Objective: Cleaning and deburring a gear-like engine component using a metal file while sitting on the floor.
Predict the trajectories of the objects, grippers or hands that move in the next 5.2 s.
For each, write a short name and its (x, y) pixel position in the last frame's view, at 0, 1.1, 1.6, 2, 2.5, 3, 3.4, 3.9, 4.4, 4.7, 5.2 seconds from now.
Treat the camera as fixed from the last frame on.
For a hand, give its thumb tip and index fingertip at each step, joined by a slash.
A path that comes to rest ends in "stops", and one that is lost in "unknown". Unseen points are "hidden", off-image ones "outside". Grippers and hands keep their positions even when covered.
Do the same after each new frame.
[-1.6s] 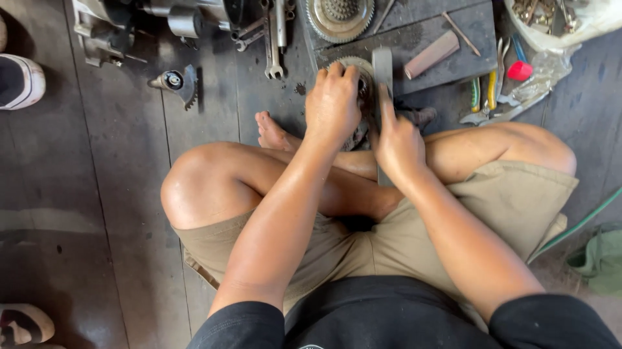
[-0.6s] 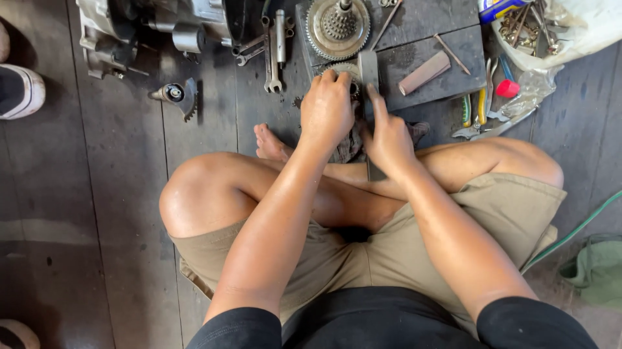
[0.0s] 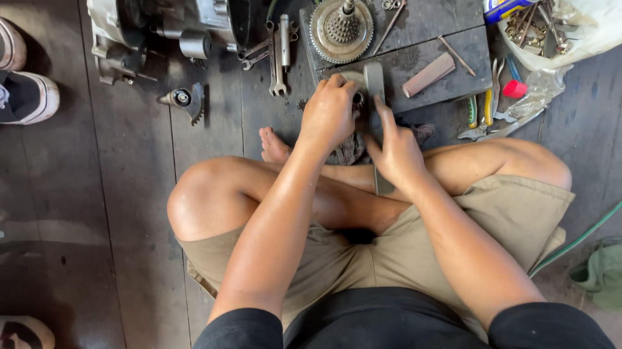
left hand: (352, 117)/(351, 93) (352, 118)/(349, 95) (355, 115)/(351, 95) (357, 109)/(357, 100) (358, 108)/(358, 96) (360, 105)/(359, 97) (360, 107)/(357, 105) (353, 111)/(347, 100) (355, 110)/(348, 92) (357, 118)/(344, 94) (348, 110)/(344, 96)

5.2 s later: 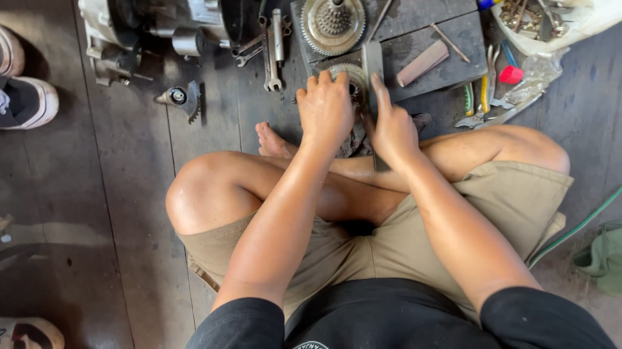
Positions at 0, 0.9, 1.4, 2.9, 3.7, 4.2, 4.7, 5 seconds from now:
flat metal file: (377, 106) (382, 104) (383, 109) (388, 118) (387, 114) (395, 90) (393, 82) (406, 51)
left hand: (346, 100)/(341, 86) (330, 101)/(344, 84) (343, 110)/(344, 85) (335, 105)/(335, 86) (333, 100)/(335, 86) (336, 100)/(335, 83) (344, 99)/(336, 80) (338, 96)/(338, 80)
right hand: (371, 120)/(377, 80) (367, 119)/(371, 78) (374, 119)/(371, 84) (378, 131)/(371, 94) (377, 124)/(371, 82) (389, 103)/(396, 60) (398, 89)/(410, 50) (409, 38)/(425, 11)

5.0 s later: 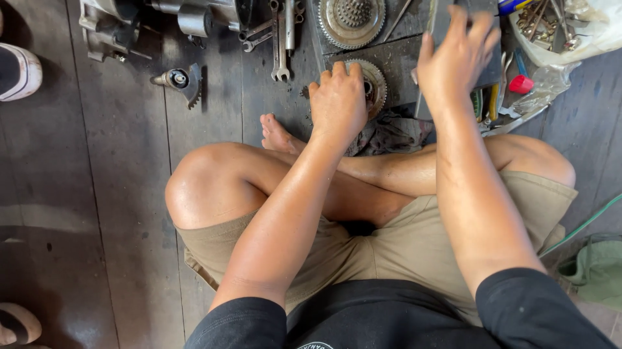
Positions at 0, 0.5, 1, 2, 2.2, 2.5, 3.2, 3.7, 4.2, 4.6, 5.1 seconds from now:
flat metal file: (432, 53) (441, 59) (441, 59) (441, 53) (442, 50) (397, 113) (398, 107) (394, 117) (393, 110) (394, 106) (399, 108)
thin steel rod: (398, 20) (400, 33) (393, 69) (394, 42) stops
left hand: (348, 95)/(349, 79) (359, 102)/(352, 77) (363, 101)/(352, 82) (362, 98)/(349, 84) (361, 98)/(349, 82) (358, 92)/(352, 86) (358, 95)/(353, 87) (358, 102)/(349, 91) (350, 98)/(349, 89) (353, 105)/(352, 85) (355, 104)/(346, 88)
right hand: (425, 41)/(445, 14) (402, 26)/(401, 33) (387, 70)/(390, 66) (421, 58)/(447, 21) (432, 62)/(448, 28) (389, 119)/(395, 81) (383, 120)/(389, 85) (376, 131)/(382, 100) (379, 132)/(384, 96) (376, 123)/(382, 88) (383, 126)/(383, 88)

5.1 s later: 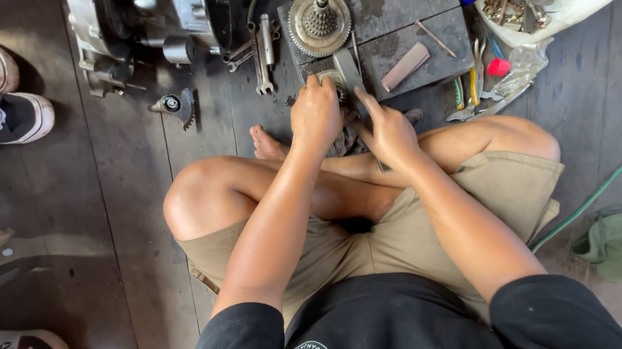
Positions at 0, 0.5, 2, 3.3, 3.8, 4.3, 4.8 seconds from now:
flat metal file: (363, 111) (370, 120) (374, 127) (359, 104) (363, 124) (364, 127) (362, 121)
left hand: (333, 111)/(322, 97) (334, 110)/(326, 96) (331, 116)/(319, 100) (322, 112)/(321, 97) (335, 115)/(323, 98) (326, 112)/(321, 99) (319, 113)/(322, 99)
right hand: (361, 128)/(355, 93) (371, 136)/(361, 96) (373, 142)/(362, 108) (358, 125)/(352, 89) (357, 140)/(358, 101) (361, 142)/(356, 103) (358, 130)/(354, 95)

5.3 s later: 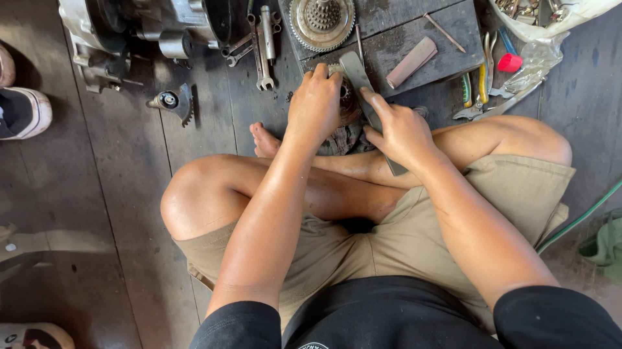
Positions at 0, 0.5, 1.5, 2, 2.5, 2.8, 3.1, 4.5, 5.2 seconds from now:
flat metal file: (373, 113) (375, 112) (371, 107) (369, 104) (366, 102) (376, 124) (366, 97) (362, 97) (374, 104)
left hand: (324, 105)/(333, 84) (332, 105)/(331, 88) (326, 98)/(332, 85) (329, 102)/(336, 79) (329, 104)/(336, 76) (333, 105)/(336, 76) (334, 103)/(334, 78) (345, 105)/(334, 76) (343, 104)/(331, 85)
right hand: (372, 130)/(364, 93) (374, 126)/(362, 89) (371, 127)/(363, 87) (370, 124)/(365, 81) (366, 122)/(360, 82) (371, 138)/(366, 101) (363, 116)/(358, 72) (365, 127)/(361, 81) (371, 129)/(362, 87)

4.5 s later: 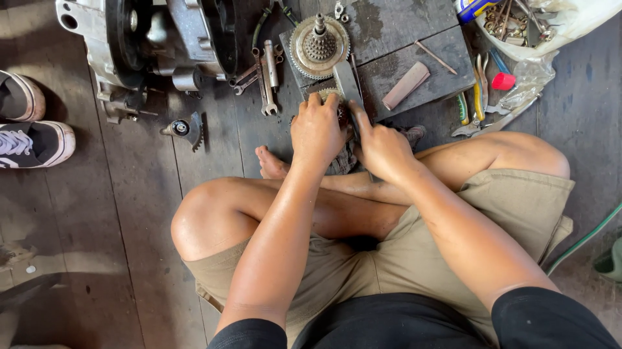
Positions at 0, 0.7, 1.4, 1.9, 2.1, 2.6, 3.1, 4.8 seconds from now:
metal gear cluster on a hollow shaft: (337, 113) (338, 112) (338, 115) (337, 113) (336, 111) (337, 106) (337, 108) (387, 137)
flat metal file: (360, 121) (370, 127) (372, 137) (379, 131) (369, 115) (365, 110) (364, 121) hidden
left hand: (344, 128)/(333, 103) (342, 128)/(330, 111) (331, 127)/(336, 106) (342, 128)/(325, 111) (341, 125)/(326, 110) (344, 124)/(331, 101) (338, 124)/(334, 96) (416, 155)/(403, 144)
right hand: (363, 148)/(358, 107) (369, 150)/(359, 112) (371, 160)/(362, 120) (383, 154)/(365, 115) (371, 140)/(355, 103) (363, 135)/(351, 95) (365, 146)/(355, 104) (398, 135)/(394, 131)

